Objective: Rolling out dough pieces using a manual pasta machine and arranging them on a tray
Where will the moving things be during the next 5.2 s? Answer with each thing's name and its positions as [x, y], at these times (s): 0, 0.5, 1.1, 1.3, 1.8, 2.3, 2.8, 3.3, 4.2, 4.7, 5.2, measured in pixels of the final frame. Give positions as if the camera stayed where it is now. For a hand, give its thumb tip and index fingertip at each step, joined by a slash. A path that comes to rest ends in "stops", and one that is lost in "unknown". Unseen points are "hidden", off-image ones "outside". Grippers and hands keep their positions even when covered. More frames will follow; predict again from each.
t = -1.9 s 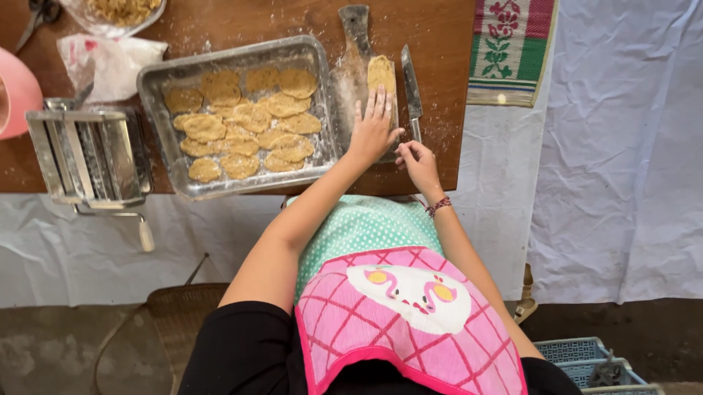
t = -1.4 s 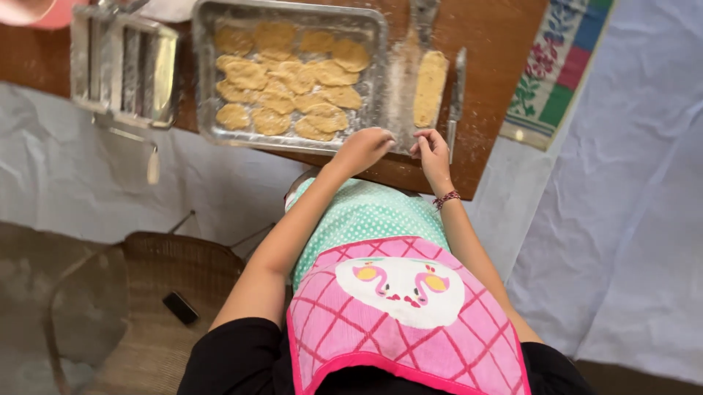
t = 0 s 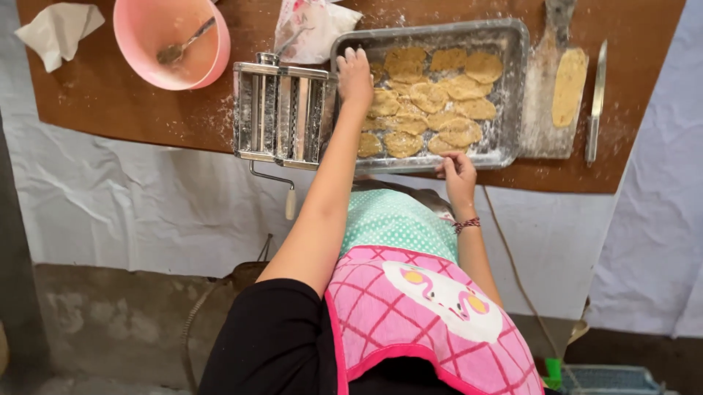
oval dough piece: [459, 132] [459, 132] [459, 132] [459, 132] [459, 132] [459, 132] [459, 132] [465, 121] [370, 152] [236, 108] [223, 61]
oval dough piece: hidden [374, 63] [399, 98] [396, 105] [394, 74] [379, 55] [365, 53] stops
pasta machine crank with white handle: [290, 203] [290, 203] [290, 203] [290, 203] [290, 203] [290, 203] [290, 203] [290, 203] [290, 203] [290, 203] [280, 179]
left hand: [371, 74]/[361, 50] [370, 53]/[368, 56] [408, 91]/[402, 99] [405, 109]/[393, 113] [391, 71]/[397, 73] [365, 59]/[378, 46] [425, 100]/[439, 92] [458, 118]/[454, 113] [377, 132]/[384, 124] [246, 95]/[258, 85] [233, 56]/[233, 47]
right hand: [447, 156]/[441, 155] [459, 196]/[455, 192] [448, 225]/[443, 221] [444, 225]/[439, 222] [440, 216]/[435, 213] [435, 206]/[430, 204] [437, 212]/[432, 209] [449, 231]/[443, 227] [391, 197]/[385, 196] [278, 175]/[301, 178] [289, 174]/[295, 177]

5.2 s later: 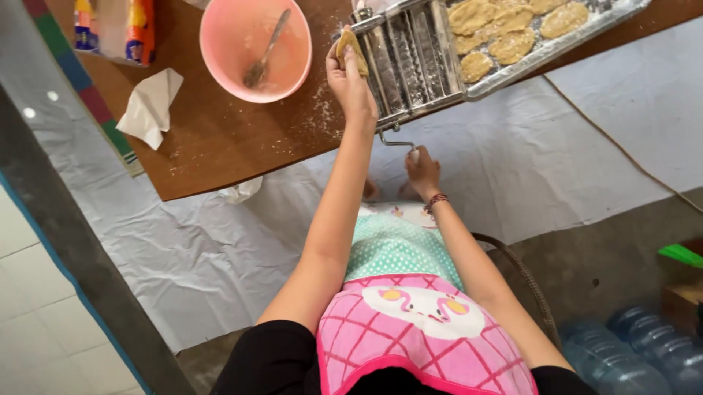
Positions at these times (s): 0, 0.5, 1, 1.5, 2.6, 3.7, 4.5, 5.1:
oval dough piece: [351, 50] [355, 54] [362, 71] [367, 71] [331, 87] [345, 67] [350, 65] [348, 73]
pasta machine crank with white handle: [414, 157] [358, 176] [433, 160] [454, 170] [350, 198] [435, 171] [367, 197] [361, 176]
left hand: [347, 49]/[341, 41] [347, 58]/[337, 42] [350, 77]/[361, 83] [355, 75]/[357, 74] [337, 74]/[337, 66] [336, 56]/[339, 51] [348, 58]/[344, 46] [330, 84]/[326, 76]
right hand: [407, 155]/[412, 155] [347, 202]/[343, 194] [414, 167]/[419, 158] [431, 178]/[433, 170] [337, 205]/[344, 202] [418, 168]/[427, 167] [357, 211]/[359, 197] [357, 178]/[372, 171]

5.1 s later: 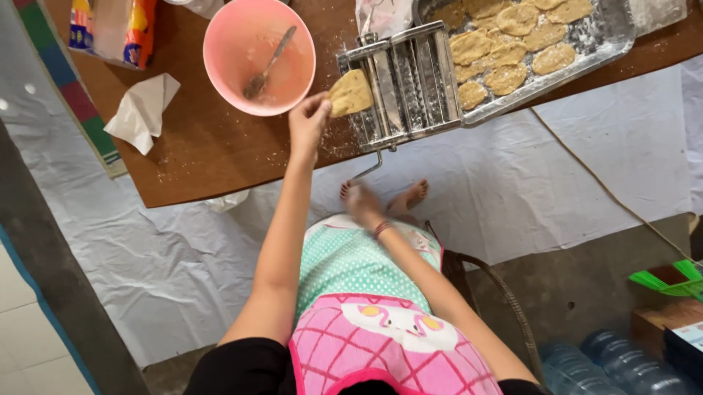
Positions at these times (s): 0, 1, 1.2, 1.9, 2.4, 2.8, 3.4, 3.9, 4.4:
oval dough piece: [349, 94] [353, 102] [345, 103] [327, 114] [376, 162] [544, 188] [702, 111] [693, 34] outside
pasta machine crank with white handle: [354, 194] [441, 203] [432, 186] [430, 185] [397, 194] stops
left hand: [330, 103]/[327, 95] [336, 100]/[334, 105] [331, 101]/[328, 103] [330, 102]/[319, 105] [401, 171]/[382, 160] [579, 203]/[560, 184] outside [696, 5]/[681, 11] outside
right hand: [350, 196]/[364, 190] [422, 215]/[431, 210] [409, 195]/[418, 180] [415, 195]/[421, 194] [406, 197]/[413, 177] [517, 208]/[516, 189] [695, 130]/[685, 132] [694, 44]/[683, 50] [625, 12]/[611, 17]

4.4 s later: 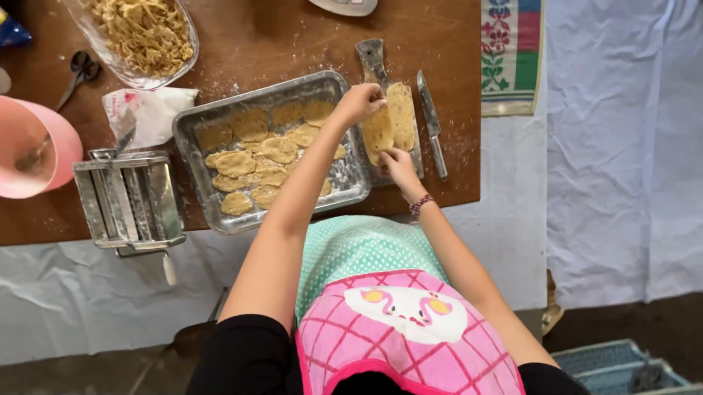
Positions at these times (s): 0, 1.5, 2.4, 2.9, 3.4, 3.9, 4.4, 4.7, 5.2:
oval dough piece: [377, 132] [376, 115] stops
oval dough piece: [319, 112] [326, 109] [317, 110] [317, 204] [222, 303] [142, 309] [76, 251] [95, 187] [93, 182]
pasta machine crank with white handle: [169, 269] [169, 269] [169, 269] [169, 269] [169, 269] [169, 269] [169, 269] [192, 237] [174, 250]
left hand: [388, 105]/[384, 102] [331, 128]/[327, 117] [298, 106]/[304, 104] [319, 186]/[317, 185] [220, 282]/[226, 276] [135, 293]/[145, 293] [65, 231]/[81, 227] [91, 177]/[109, 173] [92, 171]/[108, 166]
right hand: [379, 149]/[378, 148] [408, 170]/[404, 165] [412, 190]/[406, 193] [341, 211]/[337, 199] [215, 299]/[220, 294] [155, 289]/[162, 291] [161, 278]/[179, 244] [170, 244]/[188, 232] [168, 239]/[172, 237]

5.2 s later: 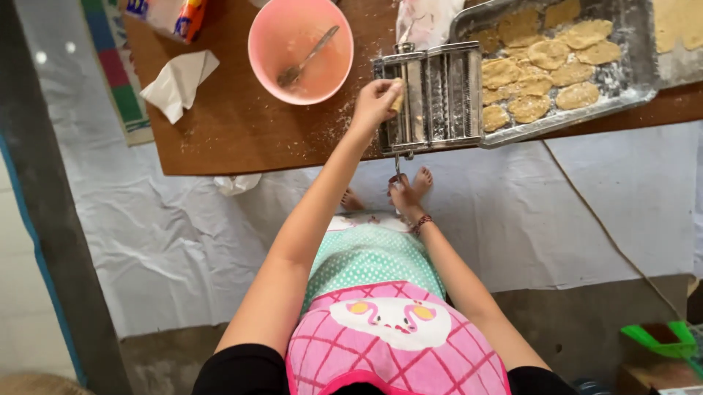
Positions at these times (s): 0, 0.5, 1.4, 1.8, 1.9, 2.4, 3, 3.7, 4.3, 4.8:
oval dough piece: [395, 97] [394, 91] [404, 108] [384, 122] [383, 129] [356, 116] [390, 95] [386, 85] [377, 100] [383, 106]
pasta machine crank with white handle: [399, 192] [354, 206] [421, 220] [383, 206] [362, 214] [435, 192] [404, 216] [362, 221] [342, 213] [390, 210]
left hand: [399, 84]/[399, 84] [395, 81]/[386, 74] [393, 104]/[393, 104] [385, 107]/[383, 109] [387, 115]/[385, 118] [357, 94]/[355, 101] [392, 71]/[396, 80] [386, 66]/[389, 79] [359, 106]/[363, 110] [373, 106]/[378, 107]
right hand: [389, 182]/[392, 180] [342, 207]/[345, 203] [400, 226]/[407, 221] [371, 196]/[375, 199] [347, 207]/[352, 215] [422, 191]/[425, 190] [384, 222]/[391, 214] [348, 227]/[349, 221] [325, 227]/[333, 223] [380, 207]/[388, 209]

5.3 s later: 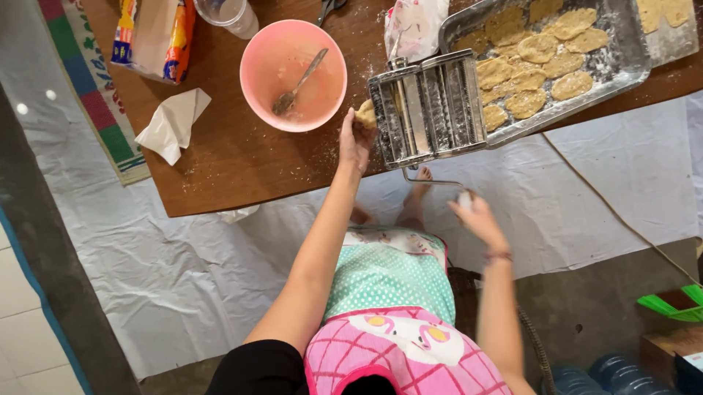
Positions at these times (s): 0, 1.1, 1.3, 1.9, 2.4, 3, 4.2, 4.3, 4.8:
oval dough piece: [366, 113] [362, 129] [385, 135] [531, 160] [651, 133] [682, 58] [652, 45] [651, 46] [664, 41]
pasta machine crank with white handle: [465, 202] [451, 209] [441, 185] [446, 196] stops
left hand: [351, 106]/[360, 114] [358, 110]/[354, 123] [382, 120]/[375, 137] [555, 141]/[538, 151] [651, 126]/[635, 121] [669, 44]/[654, 43] [626, 56]/[625, 42] [621, 61]/[620, 48] [631, 69]/[621, 73]
right hand: [442, 205]/[452, 198] [437, 206]/[436, 209] [434, 182]/[436, 175] [496, 200]/[499, 148] [653, 144]/[648, 146] outside/[700, 55] [662, 32]/[663, 24] [664, 35]/[666, 26] outside/[700, 36]

